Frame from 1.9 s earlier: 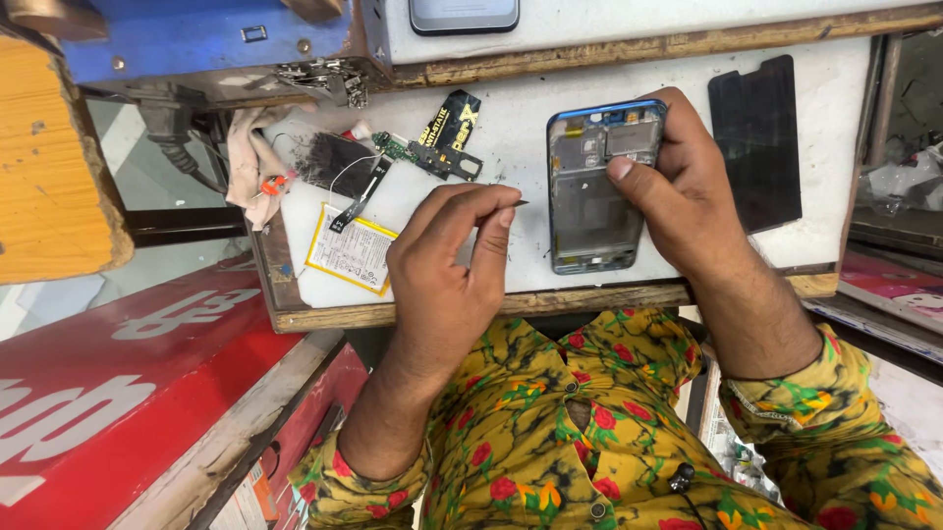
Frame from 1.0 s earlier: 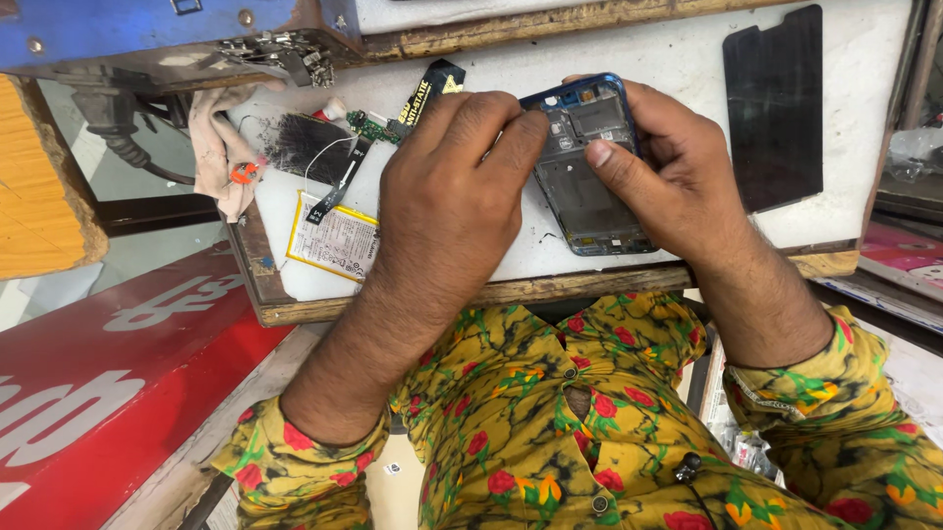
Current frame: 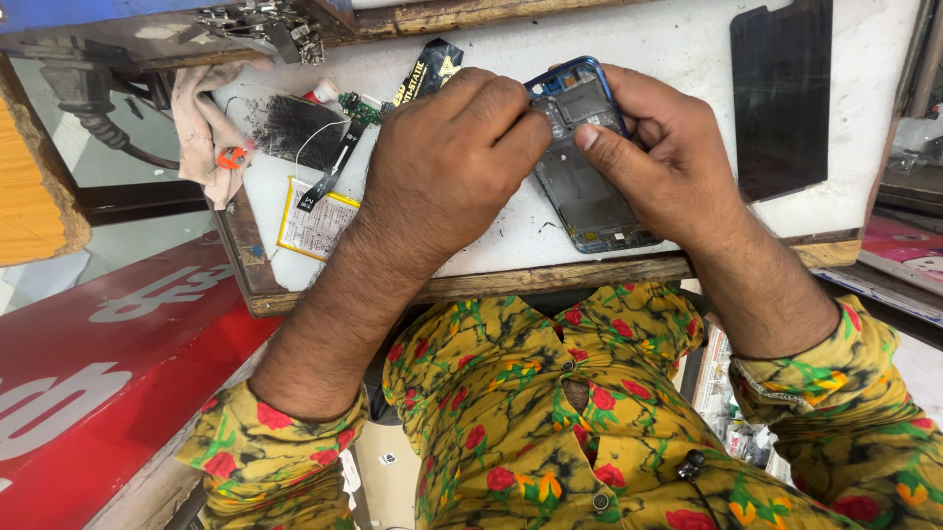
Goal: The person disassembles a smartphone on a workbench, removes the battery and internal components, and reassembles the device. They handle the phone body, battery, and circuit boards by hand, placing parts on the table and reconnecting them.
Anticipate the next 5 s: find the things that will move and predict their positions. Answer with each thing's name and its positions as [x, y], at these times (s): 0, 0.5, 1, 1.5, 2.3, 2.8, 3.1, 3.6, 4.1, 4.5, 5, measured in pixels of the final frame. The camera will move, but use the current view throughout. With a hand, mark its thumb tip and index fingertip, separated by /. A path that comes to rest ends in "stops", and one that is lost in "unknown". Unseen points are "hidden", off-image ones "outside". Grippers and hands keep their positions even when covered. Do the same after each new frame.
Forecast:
blue-edged smartphone frame: [589, 156] [586, 158] [581, 156] [580, 155] [576, 155] [564, 137] [563, 168] [569, 164] [566, 159] [567, 155] [555, 167]
left hand: [521, 144]/[524, 132] [524, 148]/[523, 138] [494, 130]/[515, 111] [498, 132]/[522, 113] [508, 148]/[511, 137] [504, 182]/[515, 151] [505, 210]/[524, 181] [510, 213]/[532, 183] [522, 212]/[527, 197] [521, 214]/[527, 191] [509, 215]/[525, 186]
right hand: [584, 136]/[571, 82] [578, 136]/[562, 80] [575, 135]/[558, 80] [573, 133]/[558, 77] [557, 129]/[542, 78] [563, 146]/[524, 70] [560, 175]/[515, 110] [571, 215]/[538, 117] [565, 200]/[531, 117] [565, 202]/[537, 119] [566, 210]/[535, 134]

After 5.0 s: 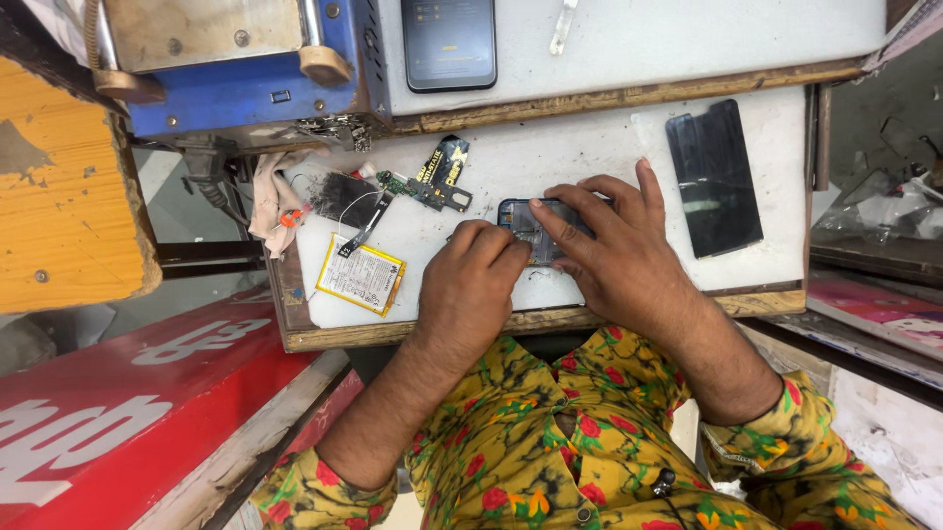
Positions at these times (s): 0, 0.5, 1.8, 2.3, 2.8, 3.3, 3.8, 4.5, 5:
blue-edged smartphone frame: [550, 233] [557, 227] [582, 217] [580, 220] [582, 227] [589, 222] [584, 222] [586, 214] [585, 179]
left hand: [512, 271]/[525, 247] [518, 273]/[522, 255] [518, 265]/[518, 248] [518, 264]/[516, 248] [515, 266]/[512, 251] [514, 261]/[515, 246] [515, 260]/[513, 249] [537, 211]/[538, 195] [521, 226]/[519, 211]
right hand: [560, 268]/[533, 207] [567, 260]/[532, 233] [555, 261]/[543, 252] [552, 263]/[542, 255] [550, 265]/[550, 246] [563, 277]/[547, 256] [566, 280]/[541, 253] [576, 271]/[549, 253] [599, 257]/[630, 203]

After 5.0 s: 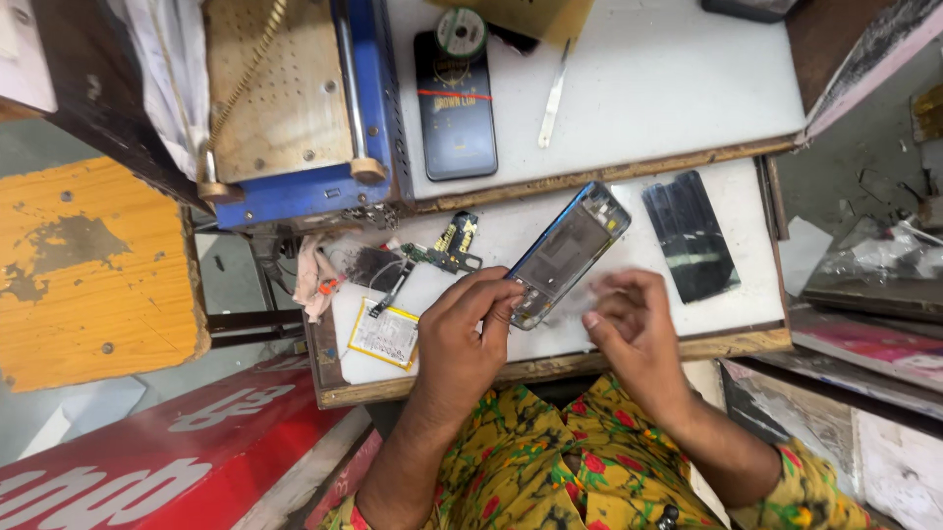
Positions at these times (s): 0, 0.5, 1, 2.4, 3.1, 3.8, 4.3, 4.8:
blue-edged smartphone frame: [566, 255] [589, 259] [606, 277] [612, 274] [613, 272] [609, 266] [607, 264] [595, 281]
left hand: [516, 296]/[513, 284] [526, 328]/[525, 311] [545, 327]/[547, 307] [548, 330]/[553, 298] [547, 326]/[551, 299] [556, 317]/[556, 300] [546, 317]/[541, 307] [532, 324]/[522, 316]
right hand: [588, 318]/[610, 270] [580, 314]/[582, 275] [576, 319]/[569, 301] [580, 313]/[567, 298] [581, 313]/[569, 297] [602, 300]/[573, 297] [609, 299]/[577, 283] [604, 333]/[595, 308]

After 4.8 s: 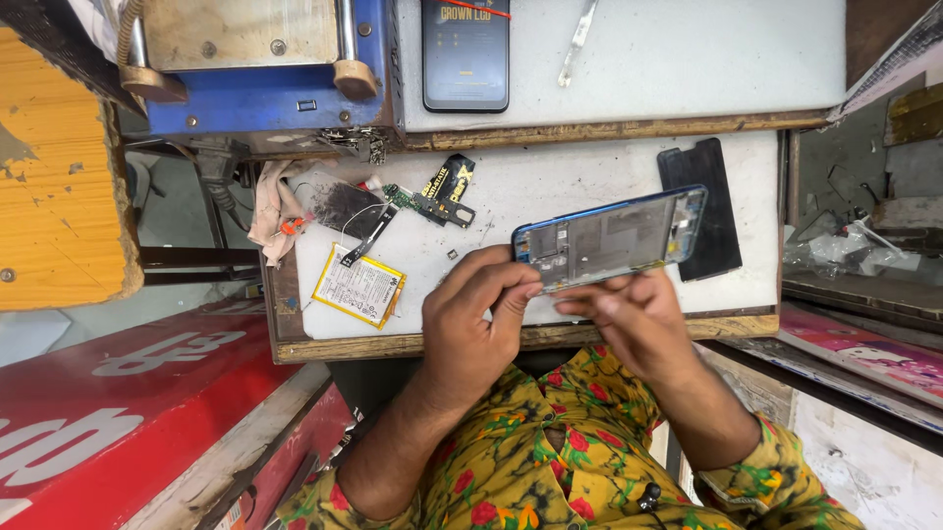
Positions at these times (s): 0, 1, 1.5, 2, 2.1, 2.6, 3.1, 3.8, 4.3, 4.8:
blue-edged smartphone frame: [610, 240] [568, 272] [558, 276] [574, 272] [577, 272] [583, 274] [582, 274] [575, 277] [580, 280] [552, 267]
left hand: [539, 282]/[529, 271] [524, 297]/[523, 287] [522, 272]/[519, 263] [554, 254]/[560, 238] [561, 251]/[563, 236] [568, 248]/[571, 232] [566, 247]/[569, 234] [566, 250]/[564, 237] [566, 248]/[564, 239] [544, 287]/[557, 269]
right hand: [608, 298]/[599, 271] [608, 260]/[637, 215] [605, 253]/[594, 236] [615, 253]/[601, 231] [616, 250]/[603, 230] [610, 244]/[603, 234] [600, 252]/[604, 223] [603, 255]/[597, 239] [600, 255]/[604, 244] [612, 286]/[619, 287]

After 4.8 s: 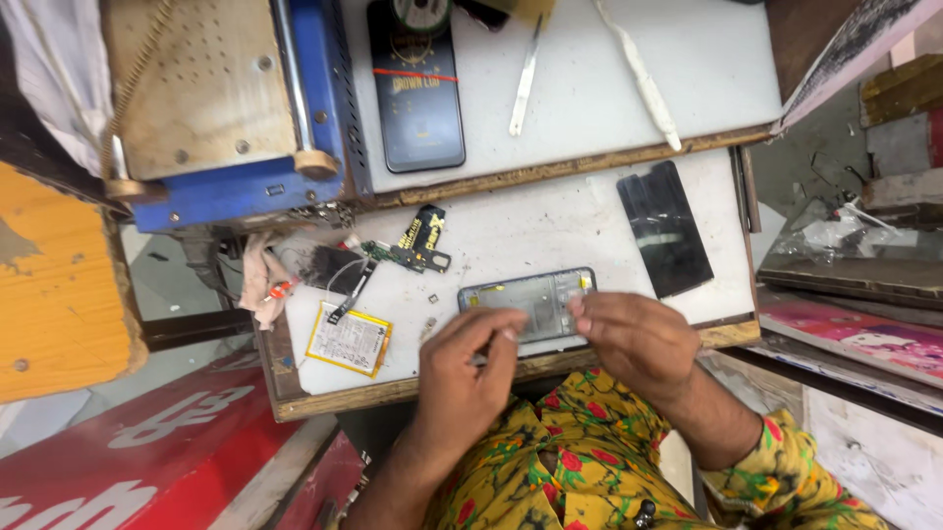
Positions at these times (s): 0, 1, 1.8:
small thin flex cable strip: [579, 299] [537, 342] [534, 351]
left hand: [510, 333]/[520, 314] [499, 342]/[513, 342] [518, 352]/[515, 346]
right hand: [575, 323]/[581, 324] [572, 335]/[565, 337] [567, 332]/[544, 340]

